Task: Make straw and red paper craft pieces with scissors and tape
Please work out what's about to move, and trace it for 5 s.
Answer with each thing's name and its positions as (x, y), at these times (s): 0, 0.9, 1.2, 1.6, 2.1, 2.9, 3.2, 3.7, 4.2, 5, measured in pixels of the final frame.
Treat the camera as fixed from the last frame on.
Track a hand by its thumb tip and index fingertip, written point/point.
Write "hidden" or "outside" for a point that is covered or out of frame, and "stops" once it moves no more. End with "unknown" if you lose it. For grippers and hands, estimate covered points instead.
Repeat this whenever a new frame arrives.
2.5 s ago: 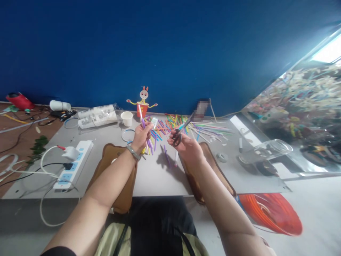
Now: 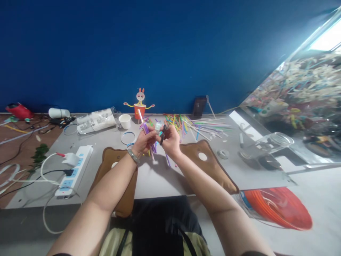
black-handled scissors: (164, 130) (185, 150) (177, 158) (177, 157) (177, 157) (178, 157) (180, 157) (181, 157) (184, 149) (177, 160)
clear tape roll: (159, 127) (165, 135) (166, 136) (166, 135) (165, 135) (165, 135) (165, 136) (166, 136) (172, 148) (166, 137)
bunch of purple and pink straws: (147, 133) (149, 132) (149, 132) (149, 132) (149, 132) (149, 132) (149, 133) (149, 133) (158, 140) (150, 133)
left hand: (157, 130)/(153, 131) (160, 134)/(159, 132) (161, 136)/(159, 132) (161, 137)/(159, 132) (161, 136)/(159, 132) (161, 137)/(159, 133) (161, 138)/(159, 134) (162, 139)/(159, 135) (166, 147)/(163, 140) (162, 138)/(160, 135)
right hand: (153, 136)/(163, 130) (178, 159)/(176, 158) (180, 160)/(173, 172) (179, 159)/(173, 173) (181, 160)/(173, 173) (182, 158)/(175, 172) (186, 156)/(179, 173) (187, 155)/(178, 173) (184, 147)/(178, 158) (180, 162)/(174, 175)

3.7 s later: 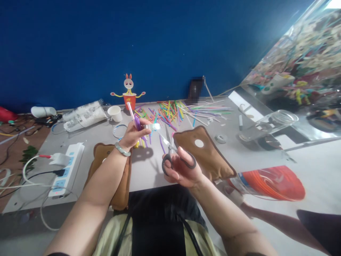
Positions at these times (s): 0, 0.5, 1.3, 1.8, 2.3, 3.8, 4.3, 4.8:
black-handled scissors: (172, 148) (176, 138) (169, 151) (171, 150) (169, 150) (169, 157) (179, 134) (183, 132)
clear tape roll: (156, 127) (164, 138) (157, 127) (156, 127) (155, 127) (157, 129) (159, 133) (159, 132)
bunch of purple and pink straws: (137, 125) (149, 131) (138, 125) (137, 125) (138, 125) (141, 127) stops
left hand: (151, 130)/(149, 126) (157, 137)/(154, 131) (152, 129)/(151, 125) (152, 130)/(150, 125) (152, 131)/(150, 126) (153, 131)/(153, 128) (157, 137)/(157, 131) (155, 136)/(156, 131)
right hand: (178, 145)/(169, 165) (176, 136)/(170, 148) (171, 153)/(166, 167) (177, 148)/(170, 167) (175, 147)/(167, 166) (171, 158)/(166, 171) (163, 136)/(170, 132) (166, 131)/(173, 132)

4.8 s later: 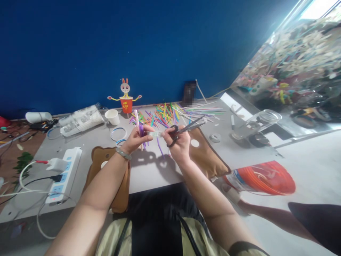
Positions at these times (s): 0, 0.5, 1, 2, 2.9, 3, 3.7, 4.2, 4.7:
black-handled scissors: (179, 132) (189, 126) (181, 121) (186, 128) (177, 120) (184, 120) (171, 126) (175, 124) (162, 126)
clear tape roll: (156, 134) (157, 137) (156, 133) (153, 131) (159, 134) (159, 134) (155, 151) (155, 144) (157, 140)
bunch of purple and pink straws: (141, 130) (144, 131) (144, 130) (140, 128) (146, 130) (146, 130) (148, 131) (143, 130) (139, 129)
left hand: (152, 138)/(153, 132) (154, 145)/(153, 136) (155, 137)/(158, 128) (151, 135)/(155, 125) (158, 141)/(158, 130) (158, 141)/(158, 130) (159, 140)/(160, 137) (155, 130)/(155, 133) (153, 129)/(151, 127)
right hand: (163, 132)/(169, 133) (170, 126)/(177, 127) (165, 123)/(174, 123) (185, 132)/(189, 127) (164, 127)/(172, 125) (168, 125)/(175, 123) (159, 139)/(164, 131) (161, 132)/(168, 127) (153, 138)/(159, 130)

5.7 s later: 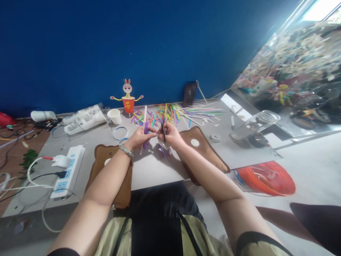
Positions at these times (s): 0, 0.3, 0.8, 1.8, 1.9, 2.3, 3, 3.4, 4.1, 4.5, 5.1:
black-handled scissors: (164, 126) (163, 126) (166, 127) (163, 127) (162, 127) (165, 129) (171, 124) (163, 126) (159, 124) (158, 122) (160, 118)
clear tape roll: (162, 144) (162, 143) (165, 146) (163, 146) (163, 146) (166, 146) (170, 147) (162, 143) (159, 141) (157, 138) (155, 135)
bunch of purple and pink straws: (145, 129) (147, 130) (144, 128) (146, 129) (145, 129) (148, 131) (147, 130) (146, 130) (142, 128) (141, 127) (139, 125)
left hand: (158, 134)/(156, 133) (159, 135)/(157, 134) (154, 128)/(151, 129) (157, 131)/(153, 133) (156, 131)/(153, 132) (158, 134)/(155, 136) (160, 132)/(157, 133) (157, 132)/(156, 130) (155, 130)/(153, 131) (154, 129)/(152, 130) (151, 125)/(150, 127)
right hand: (157, 136)/(162, 130) (158, 136)/(163, 129) (161, 138)/(165, 131) (158, 135)/(163, 129) (158, 135)/(162, 129) (163, 138)/(166, 132) (164, 138)/(167, 130) (156, 134)/(162, 130) (153, 134)/(160, 128) (153, 133)/(158, 127) (152, 129)/(156, 124)

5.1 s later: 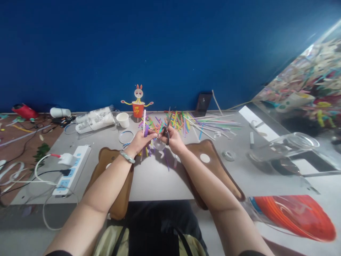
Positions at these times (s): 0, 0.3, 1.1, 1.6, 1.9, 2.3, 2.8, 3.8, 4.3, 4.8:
black-handled scissors: (167, 127) (169, 131) (174, 130) (174, 131) (172, 132) (172, 131) (173, 131) (169, 131) (174, 129) (172, 131)
clear tape roll: (160, 144) (162, 145) (165, 147) stops
bunch of purple and pink straws: (145, 132) (145, 133) (148, 134) (150, 137) (154, 138) (160, 142) (145, 136) (144, 135) (146, 134) (147, 140)
right hand: (158, 138)/(163, 133) (161, 139)/(164, 133) (161, 137)/(166, 134) (163, 134)/(170, 134) (161, 135)/(168, 136) stops

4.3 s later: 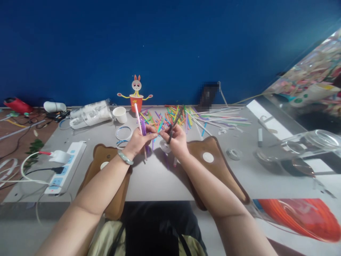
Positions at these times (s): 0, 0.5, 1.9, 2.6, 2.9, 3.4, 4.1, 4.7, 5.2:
black-handled scissors: (174, 125) (172, 128) (181, 121) (185, 120) (185, 119) (181, 120) (179, 119) (180, 120) (176, 122)
clear tape roll: (166, 146) (165, 145) (168, 145) (171, 143) (173, 143) stops
bunch of purple and pink straws: (142, 131) (144, 137) (149, 138) (154, 141) (157, 142) (156, 149) (156, 153) (157, 155) (156, 158)
left hand: (157, 133)/(153, 132) (158, 134)/(155, 138) (156, 133)/(156, 132) (161, 132)/(163, 136) (165, 135)/(165, 138) (168, 141)/(168, 142) (168, 142)/(168, 145) (166, 139)/(166, 144) (163, 139)/(166, 144)
right hand: (160, 132)/(167, 131) (158, 134)/(167, 132) (166, 128)/(173, 127) (168, 126)/(175, 126) (169, 125)/(176, 125) (167, 128)/(173, 126) (167, 131)/(169, 127) (168, 131)/(168, 126) (166, 132)/(165, 126)

